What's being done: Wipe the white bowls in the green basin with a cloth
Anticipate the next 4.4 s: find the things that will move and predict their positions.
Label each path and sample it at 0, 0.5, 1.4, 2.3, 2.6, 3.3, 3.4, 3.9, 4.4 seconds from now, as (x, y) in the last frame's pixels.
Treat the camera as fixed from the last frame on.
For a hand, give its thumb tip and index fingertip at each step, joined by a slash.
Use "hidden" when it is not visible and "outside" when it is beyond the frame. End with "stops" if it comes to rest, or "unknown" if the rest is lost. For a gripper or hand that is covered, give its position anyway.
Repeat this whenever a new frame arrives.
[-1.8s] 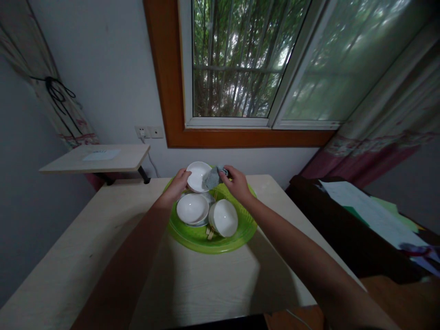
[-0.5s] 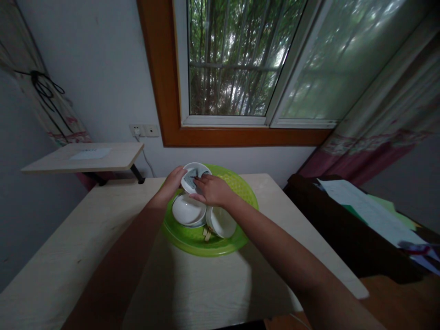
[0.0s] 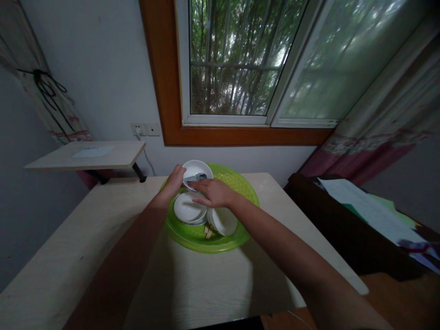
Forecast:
right hand: (193, 202)/(190, 188) (192, 192)/(192, 180) (192, 197)/(187, 187) (196, 193)/(195, 190) (192, 203)/(187, 189) (196, 195)/(199, 186) (196, 195)/(200, 187) (191, 203)/(188, 187) (192, 197)/(194, 179)

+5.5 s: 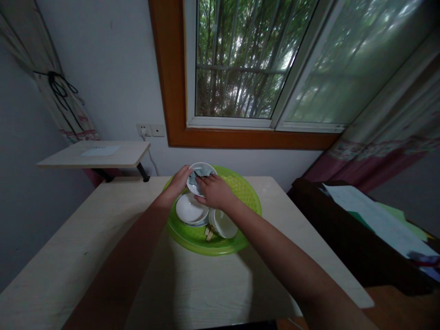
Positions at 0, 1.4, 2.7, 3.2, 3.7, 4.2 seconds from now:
right hand: (195, 198)/(196, 178) (193, 198)/(194, 179) (193, 204)/(191, 183) (194, 204)/(198, 193) (196, 196)/(203, 192) (194, 201)/(191, 184)

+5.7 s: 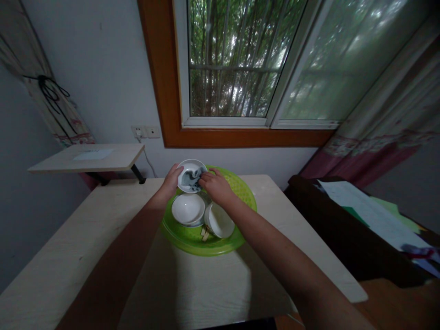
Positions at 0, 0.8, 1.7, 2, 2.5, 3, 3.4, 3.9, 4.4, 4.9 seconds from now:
left hand: (184, 167)/(185, 166) (182, 167)/(183, 166) (183, 166)/(183, 167) (183, 167)/(183, 166) (183, 167)/(184, 167) (184, 167)/(184, 167) (186, 176)/(184, 167) (185, 174)/(184, 165) (185, 167)/(184, 161) (185, 165)/(185, 157)
right hand: (202, 185)/(201, 186) (190, 199)/(189, 188) (190, 200)/(190, 190) (197, 195)/(197, 185) (194, 204)/(185, 190) (198, 193)/(196, 188) (202, 183)/(200, 183) (202, 183)/(200, 184) (202, 184)/(200, 184) (192, 199)/(190, 190)

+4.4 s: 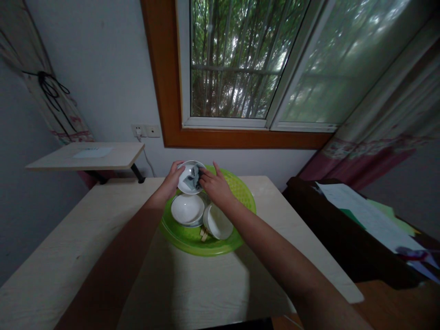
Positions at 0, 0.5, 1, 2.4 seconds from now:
right hand: (202, 184)/(200, 184) (191, 199)/(190, 190) (187, 205)/(184, 187) (203, 184)/(201, 185)

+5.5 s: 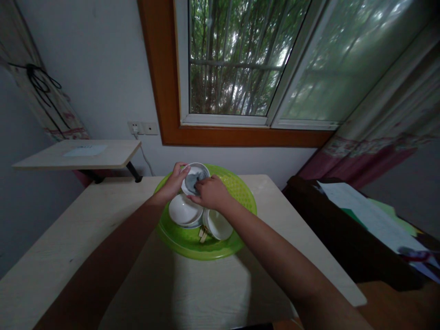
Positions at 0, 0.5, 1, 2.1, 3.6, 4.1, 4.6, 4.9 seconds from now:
white bowl: (195, 179) (196, 177) (195, 177) (195, 177) (194, 174) (191, 175) (188, 175) (187, 176)
right hand: (188, 197)/(198, 189) (186, 207)/(183, 188) (186, 205)/(191, 197) (188, 198)/(196, 186) (193, 197)/(191, 190) (197, 192)/(198, 191) (198, 189)/(197, 190) (197, 192)/(193, 191)

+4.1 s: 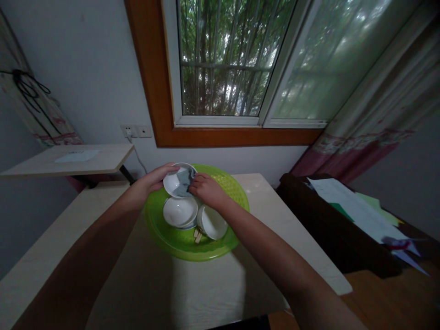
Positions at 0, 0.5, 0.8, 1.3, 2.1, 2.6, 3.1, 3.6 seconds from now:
gray-blue cloth: (184, 181) (184, 179) (181, 182) (185, 179) (186, 173) (208, 171) (202, 177) (202, 190)
right hand: (191, 193)/(192, 193) (191, 190)/(191, 191) (190, 193)/(187, 192) (186, 198)/(189, 191) (195, 173)/(197, 180) (215, 162)/(214, 170) (194, 181)/(195, 177) (202, 178)/(199, 174)

